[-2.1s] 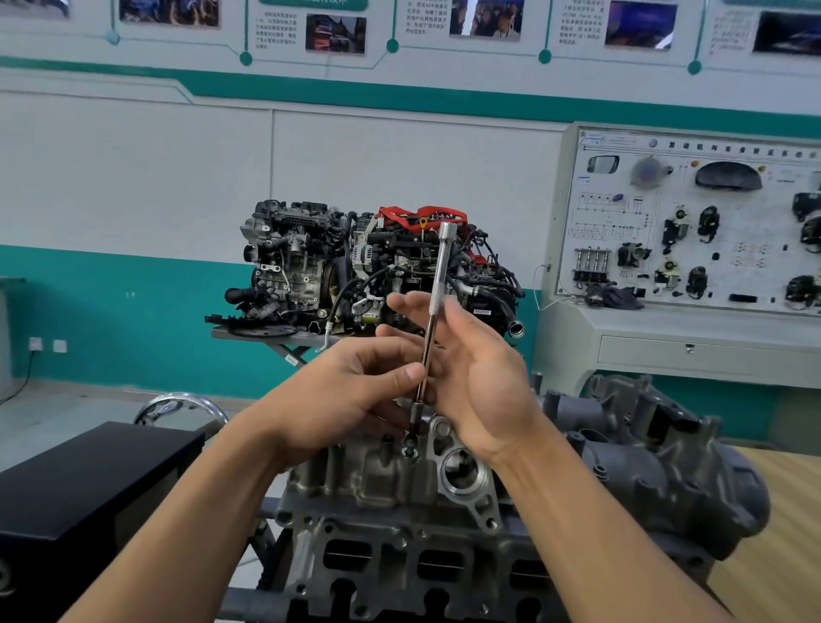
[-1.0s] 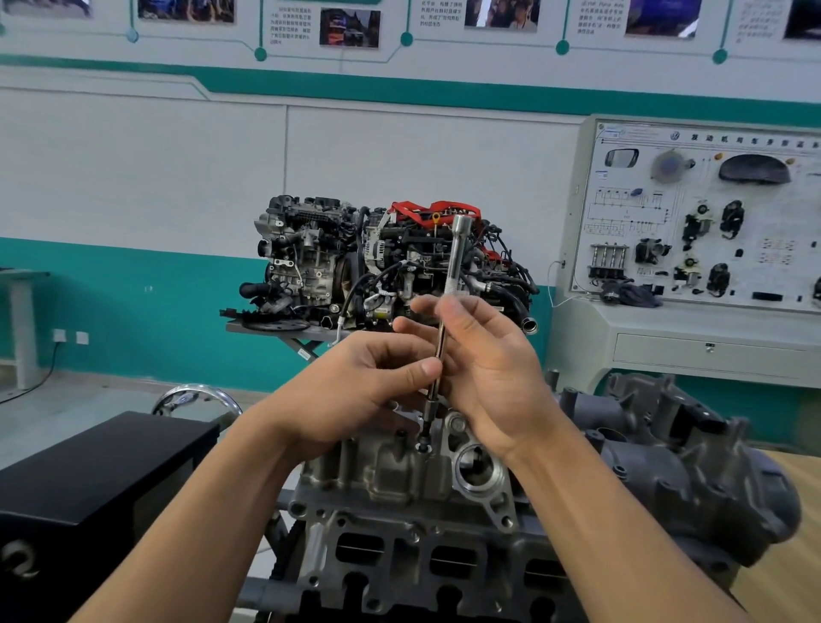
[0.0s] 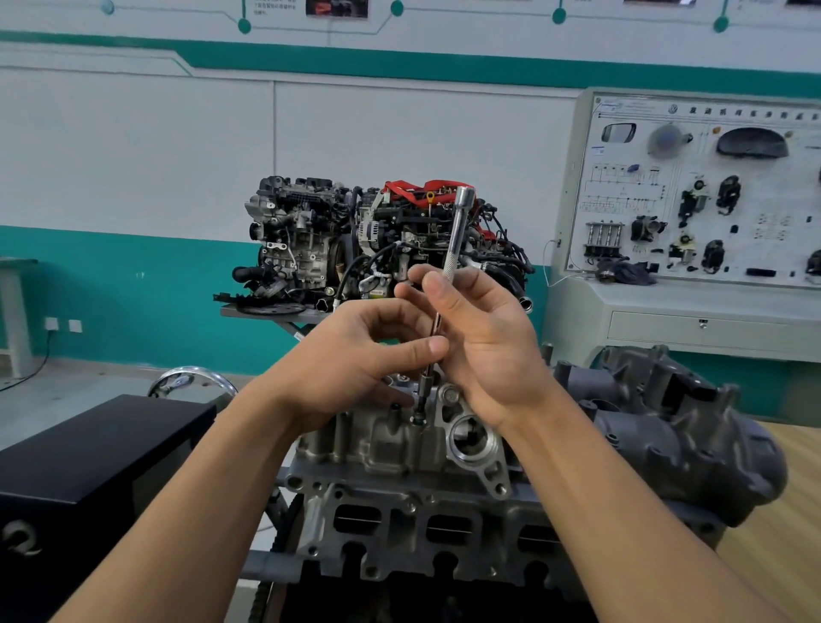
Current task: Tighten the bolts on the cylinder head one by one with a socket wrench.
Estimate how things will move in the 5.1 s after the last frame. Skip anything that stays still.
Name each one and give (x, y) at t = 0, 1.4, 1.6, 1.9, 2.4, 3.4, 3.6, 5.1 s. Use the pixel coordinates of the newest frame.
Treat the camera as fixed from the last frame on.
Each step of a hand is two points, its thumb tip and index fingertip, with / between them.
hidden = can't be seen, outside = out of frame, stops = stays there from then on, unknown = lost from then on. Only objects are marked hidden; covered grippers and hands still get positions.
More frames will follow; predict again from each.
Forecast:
chrome socket extension bar with bit: (443, 301) (438, 303) (433, 301) (440, 301) (437, 302) (438, 281) (398, 237) (326, 274)
left hand: (446, 347)/(436, 349) (437, 350)/(440, 357) (429, 347)/(453, 345) (436, 351)/(434, 356) (445, 359)/(439, 360) (451, 342)/(448, 346) (415, 304)/(413, 299) (329, 310)/(339, 311)
right hand: (429, 287)/(434, 283) (442, 263)/(429, 267) (441, 266)/(404, 264) (428, 273)/(431, 271) (435, 270)/(419, 272) (431, 235)/(414, 256) (396, 195)/(375, 216) (328, 225)/(321, 241)

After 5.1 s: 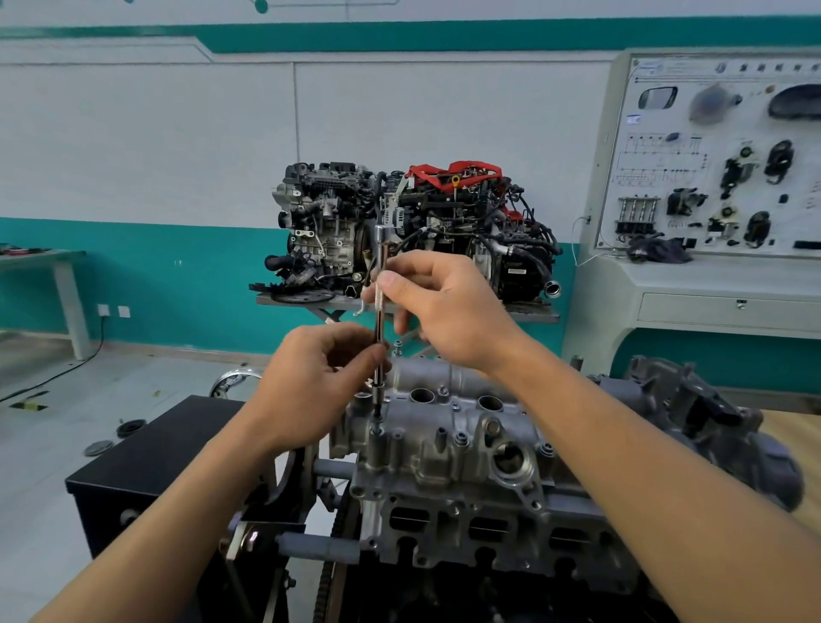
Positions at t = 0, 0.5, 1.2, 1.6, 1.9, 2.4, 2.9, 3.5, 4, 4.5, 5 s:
left hand: (383, 349)/(392, 352) (399, 337)/(391, 332) (388, 340)/(400, 335) (384, 342)/(407, 333) (401, 349)/(385, 340) (405, 351)/(396, 339) (392, 346)/(399, 333) (390, 352)/(407, 349) (387, 356)/(399, 351) (380, 359)/(393, 362) (383, 363)/(396, 361)
right hand: (381, 278)/(375, 292) (370, 290)/(377, 288) (378, 286)/(365, 286) (371, 289)/(363, 282) (367, 294)/(389, 296) (365, 283)/(384, 306) (361, 297)/(378, 303) (375, 297)/(370, 295) (373, 298)/(365, 300) (372, 300)/(364, 306) (375, 296)/(372, 297)

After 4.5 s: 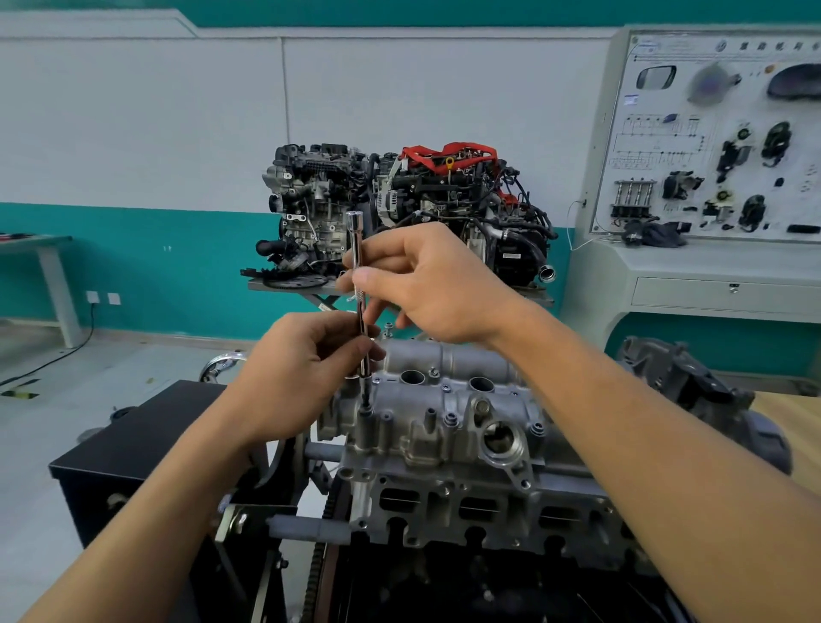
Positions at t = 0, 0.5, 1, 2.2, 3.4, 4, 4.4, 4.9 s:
chrome socket extension bar with bit: (361, 308) (368, 311) (370, 311) (364, 311) (389, 255) stops
left hand: (367, 338)/(381, 340) (371, 342)/(383, 340) (375, 345)/(387, 336) (380, 384)/(385, 375) (399, 296)/(401, 294) (404, 289)/(408, 280) (395, 267)/(401, 267) (389, 263)/(400, 272)
right hand: (357, 276)/(349, 282) (360, 271)/(357, 273) (354, 274)/(357, 278) (359, 281)/(362, 316) (390, 220)/(383, 248) (379, 236)/(384, 239) (393, 225)/(385, 233) (387, 224)/(387, 233)

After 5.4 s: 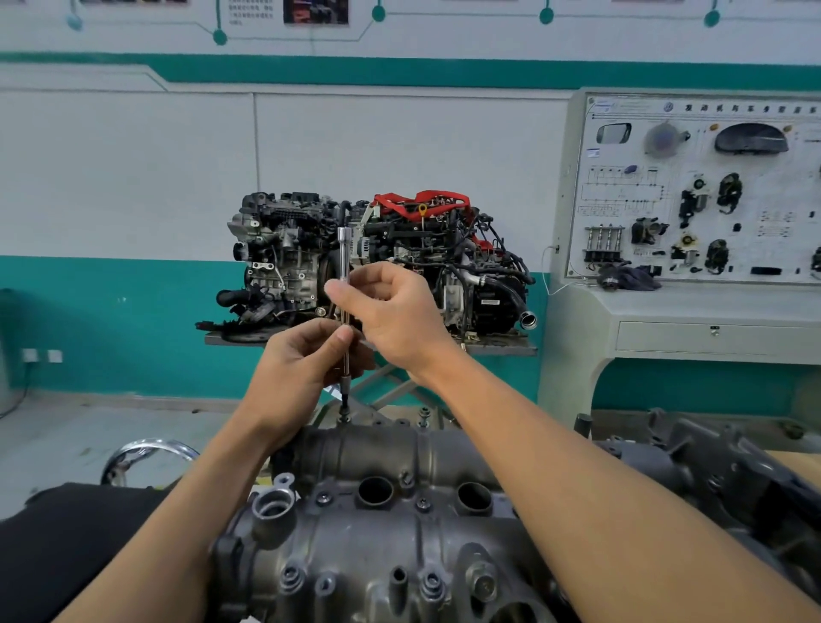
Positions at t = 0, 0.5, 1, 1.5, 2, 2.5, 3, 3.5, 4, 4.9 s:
left hand: (349, 329)/(362, 340) (349, 325)/(369, 337) (342, 321)/(366, 339) (341, 327)/(351, 336) (348, 330)/(364, 342) (359, 342)/(359, 342) (354, 332)/(351, 346) (358, 335)/(357, 344) (358, 337)/(359, 338) (357, 331)/(366, 361)
right hand: (333, 284)/(347, 288) (333, 279)/(337, 287) (345, 277)/(336, 290) (350, 279)/(335, 290) (337, 281)/(337, 292) (336, 287)/(352, 294) (336, 287)/(351, 293) (339, 292)/(358, 296) (347, 288)/(338, 298) (341, 281)/(339, 293)

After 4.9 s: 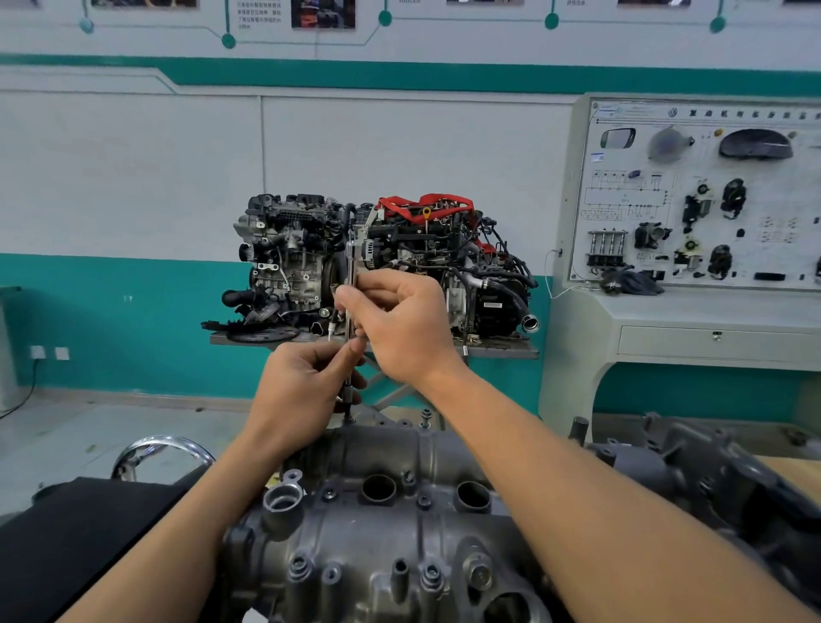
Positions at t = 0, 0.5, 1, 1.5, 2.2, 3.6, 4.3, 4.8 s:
chrome socket extension bar with bit: (349, 330) (426, 303) (436, 323) (437, 325) (437, 327) stops
left hand: (363, 334)/(371, 363) (434, 336)/(430, 348) (442, 355)/(435, 363) (442, 358)/(437, 367) (431, 336)/(444, 338) (453, 347)/(442, 348) (441, 349)/(440, 355) (435, 353)/(441, 354)
right hand: (348, 286)/(346, 298) (425, 252)/(416, 276) (443, 274)/(425, 293) (438, 290)/(432, 302) (443, 280)/(427, 288) (430, 290)/(433, 298) (431, 291)/(423, 301) (431, 292)/(428, 310)

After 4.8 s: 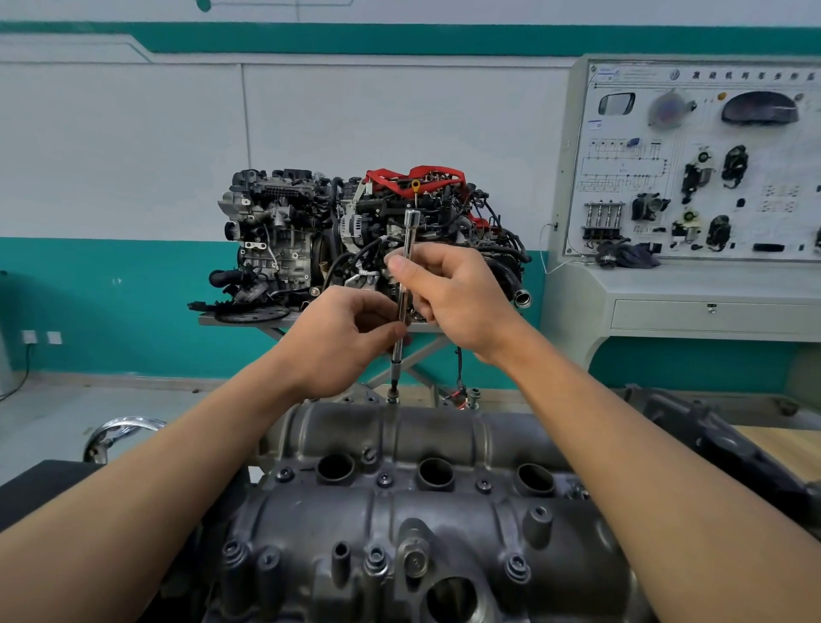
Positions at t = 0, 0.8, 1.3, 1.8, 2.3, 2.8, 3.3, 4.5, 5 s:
chrome socket extension bar with bit: (403, 303) (403, 305) (399, 307) (400, 306) (401, 307) (399, 307) (395, 311) (493, 297) (493, 296)
left hand: (401, 326)/(408, 326) (410, 330)/(399, 326) (411, 333)/(403, 326) (415, 328)/(402, 331) (419, 333)/(405, 334) (414, 351)/(402, 355) (406, 373)/(399, 373) (510, 342)/(476, 352) (499, 335)/(488, 347)
right hand: (394, 259)/(393, 280) (379, 265)/(409, 284) (379, 270)/(405, 279) (377, 268)/(410, 284) (386, 267)/(400, 283) (393, 274)/(391, 300) (389, 275)/(392, 307) (486, 257)/(480, 291) (492, 250)/(477, 273)

